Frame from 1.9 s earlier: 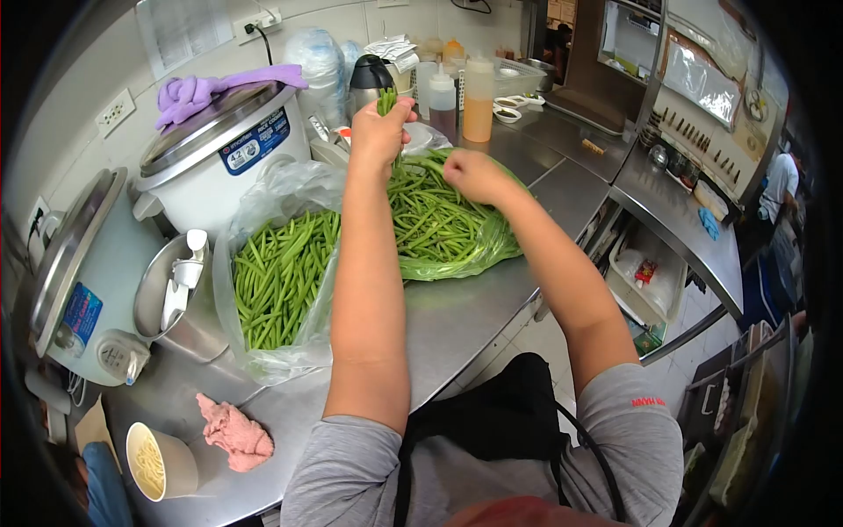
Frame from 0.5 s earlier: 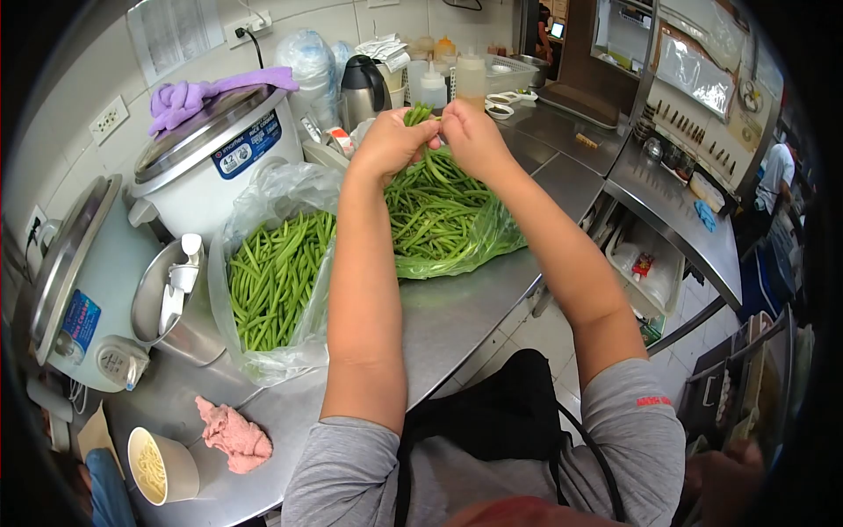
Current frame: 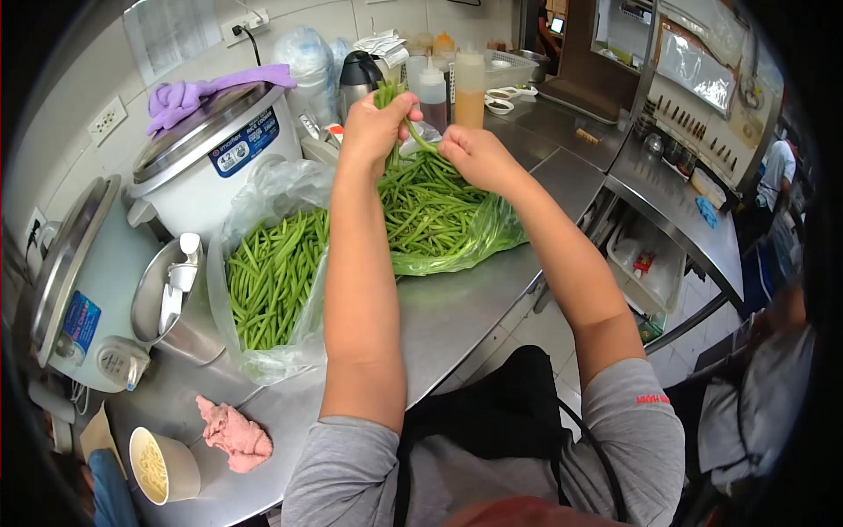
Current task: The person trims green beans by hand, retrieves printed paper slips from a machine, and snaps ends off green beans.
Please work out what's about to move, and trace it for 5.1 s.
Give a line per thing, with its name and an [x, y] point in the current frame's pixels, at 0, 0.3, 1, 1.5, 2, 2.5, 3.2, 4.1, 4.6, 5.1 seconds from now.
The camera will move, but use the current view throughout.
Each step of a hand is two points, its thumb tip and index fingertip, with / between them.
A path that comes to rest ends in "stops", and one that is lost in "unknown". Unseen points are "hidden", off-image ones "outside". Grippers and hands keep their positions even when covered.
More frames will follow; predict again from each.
bunch of green beans: [389, 103] [384, 103] [423, 108] [412, 112] [387, 110] [312, 98] hidden hidden hidden hidden
left hand: [411, 95]/[413, 99] [405, 92]/[409, 96] [445, 107]/[445, 107] [431, 112]/[431, 114] [401, 87]/[406, 87] [324, 72]/[330, 66] [323, 149]/[305, 149] [407, 151]/[398, 142] [386, 156]/[372, 161] [438, 191]/[432, 191]
right hand: [444, 142]/[450, 151] [458, 125]/[461, 136] [448, 96]/[450, 95] [448, 134]/[450, 147] [453, 117]/[449, 125] [525, 167]/[522, 167] [528, 176]/[523, 175] [531, 173]/[526, 174] [531, 174]/[526, 175] [518, 142]/[513, 144]

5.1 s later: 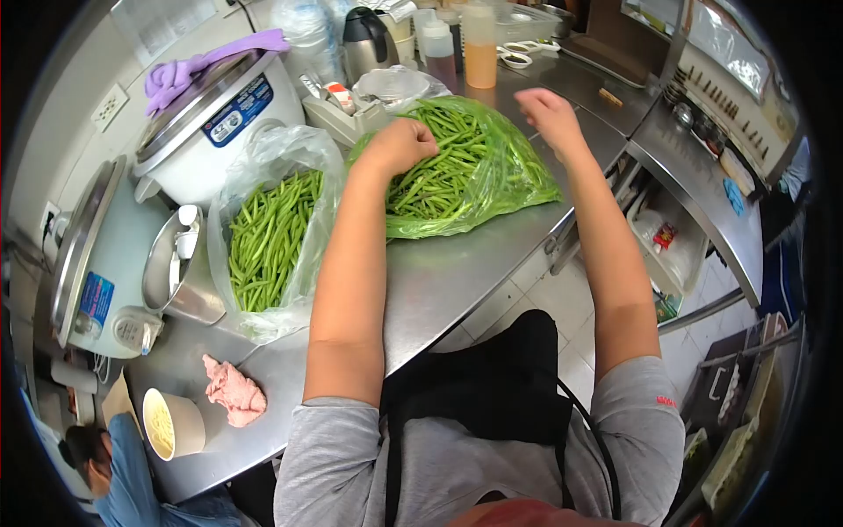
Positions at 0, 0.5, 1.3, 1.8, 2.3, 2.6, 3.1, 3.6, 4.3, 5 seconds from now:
small bunch of green beans: hidden [427, 116] [390, 84] [413, 115] [422, 114] [417, 100] [374, 83] [413, 94] [307, 101] hidden
left hand: [434, 149]/[429, 149] [418, 124]/[413, 126] [379, 72]/[388, 72] [426, 122]/[418, 128] [430, 126]/[420, 128] [423, 110]/[418, 115] [388, 87]/[387, 102] [423, 106]/[419, 115] [306, 68]/[310, 73] [322, 184]/[316, 193]
right hand: [523, 98]/[518, 101] [455, 110]/[459, 108] [439, 104]/[441, 106] [460, 129]/[446, 128] [446, 108]/[447, 106] [441, 91]/[438, 97] [427, 129]/[430, 128] [443, 76]/[441, 82] [434, 146]/[436, 141] [651, 250]/[643, 247]

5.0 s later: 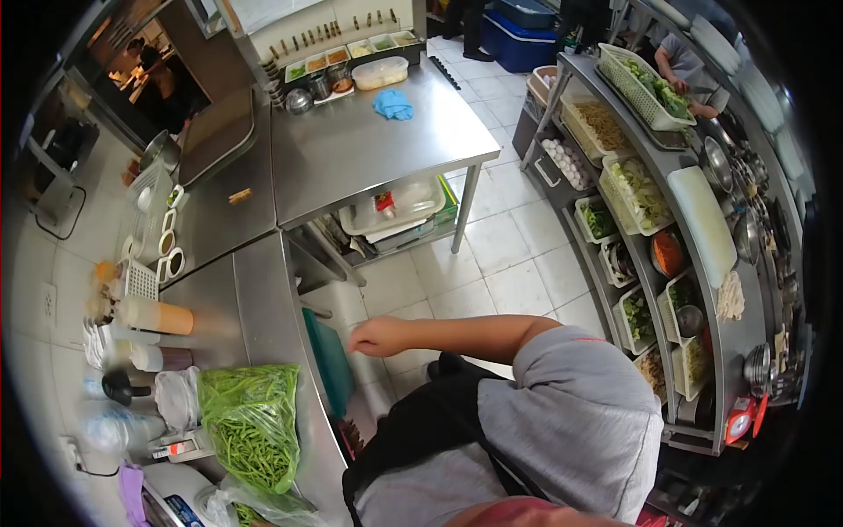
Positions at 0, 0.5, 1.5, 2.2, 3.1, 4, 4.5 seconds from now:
printed white paper slip: hidden hidden hidden hidden [115, 170] [190, 435] [151, 405]
printed white paper slip: hidden hidden [49, 129] hidden [122, 150] [181, 392] [136, 392]
left hand: [247, 497]/[250, 497] [231, 514]/[233, 518] [80, 190]/[80, 194] unknown
right hand: [359, 350]/[355, 351] [380, 299]/[375, 299] [265, 161]/[263, 148] [256, 152]/[253, 141] [262, 155]/[257, 145] [192, 372]/[198, 378] [142, 375]/[151, 379]

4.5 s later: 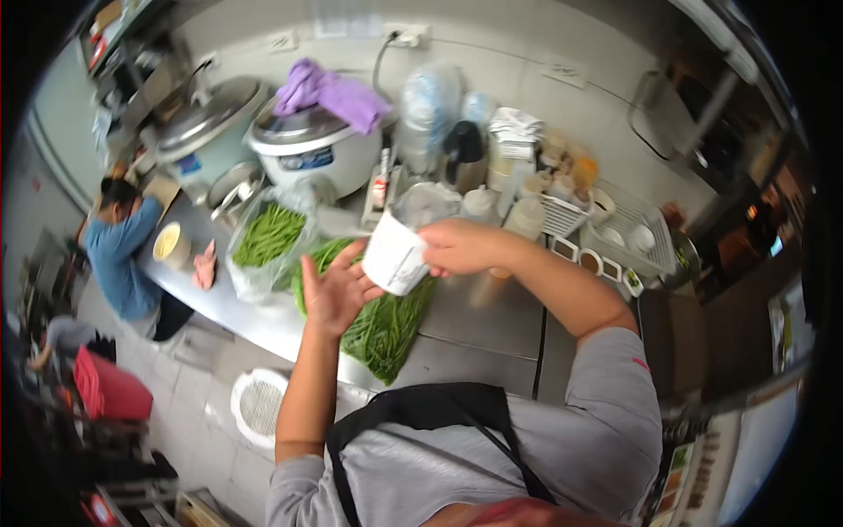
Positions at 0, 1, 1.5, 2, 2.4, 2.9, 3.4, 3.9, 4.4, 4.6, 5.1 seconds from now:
printed white paper slip: [390, 250] [238, 299] [194, 412] [143, 519] outside [105, 500] hidden hidden hidden hidden hidden
printed white paper slip: [398, 257] outside hidden hidden hidden hidden hidden hidden hidden hidden hidden
left hand: [301, 255]/[366, 244] [243, 310]/[249, 310] [199, 416]/[205, 412] [149, 526]/[150, 516] outside [110, 509]/[111, 502] unknown
right hand: [426, 256]/[421, 260] outside outside [204, 139]/[201, 108] outside [106, 499]/[104, 497] [107, 497]/[107, 495] [117, 496]/[118, 495] [120, 505]/[121, 505] [125, 497]/[127, 497] [131, 489]/[137, 490]

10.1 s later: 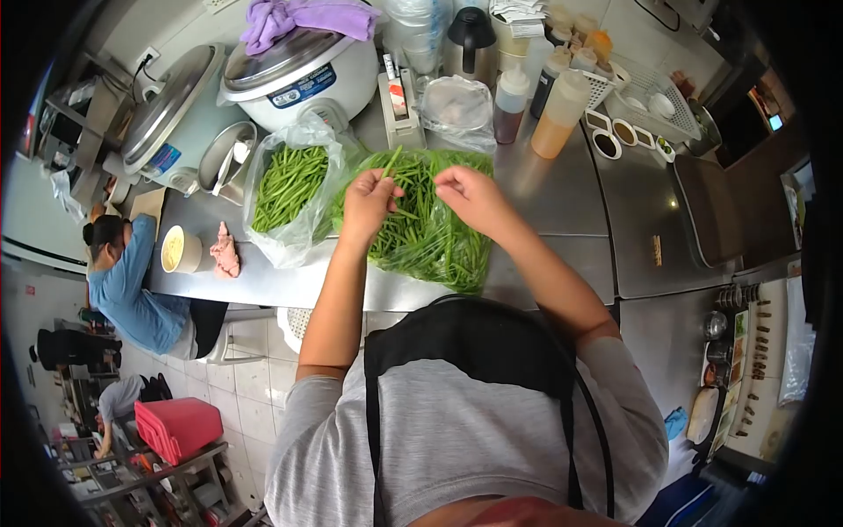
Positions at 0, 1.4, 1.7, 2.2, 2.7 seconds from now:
small bunch of green beans: [387, 169] [326, 178] [307, 197] [318, 196] [340, 201]
single green bean: hidden [356, 282] [363, 296] [335, 212] hidden
left hand: [391, 178]/[394, 177] [329, 176]/[334, 172] [307, 192]/[312, 188] [317, 190]/[322, 187] [347, 202]/[353, 199]
right hand: [442, 192]/[441, 182] [360, 264]/[376, 266] [362, 287]/[374, 278] [352, 221]/[358, 219] [385, 175]/[388, 182]

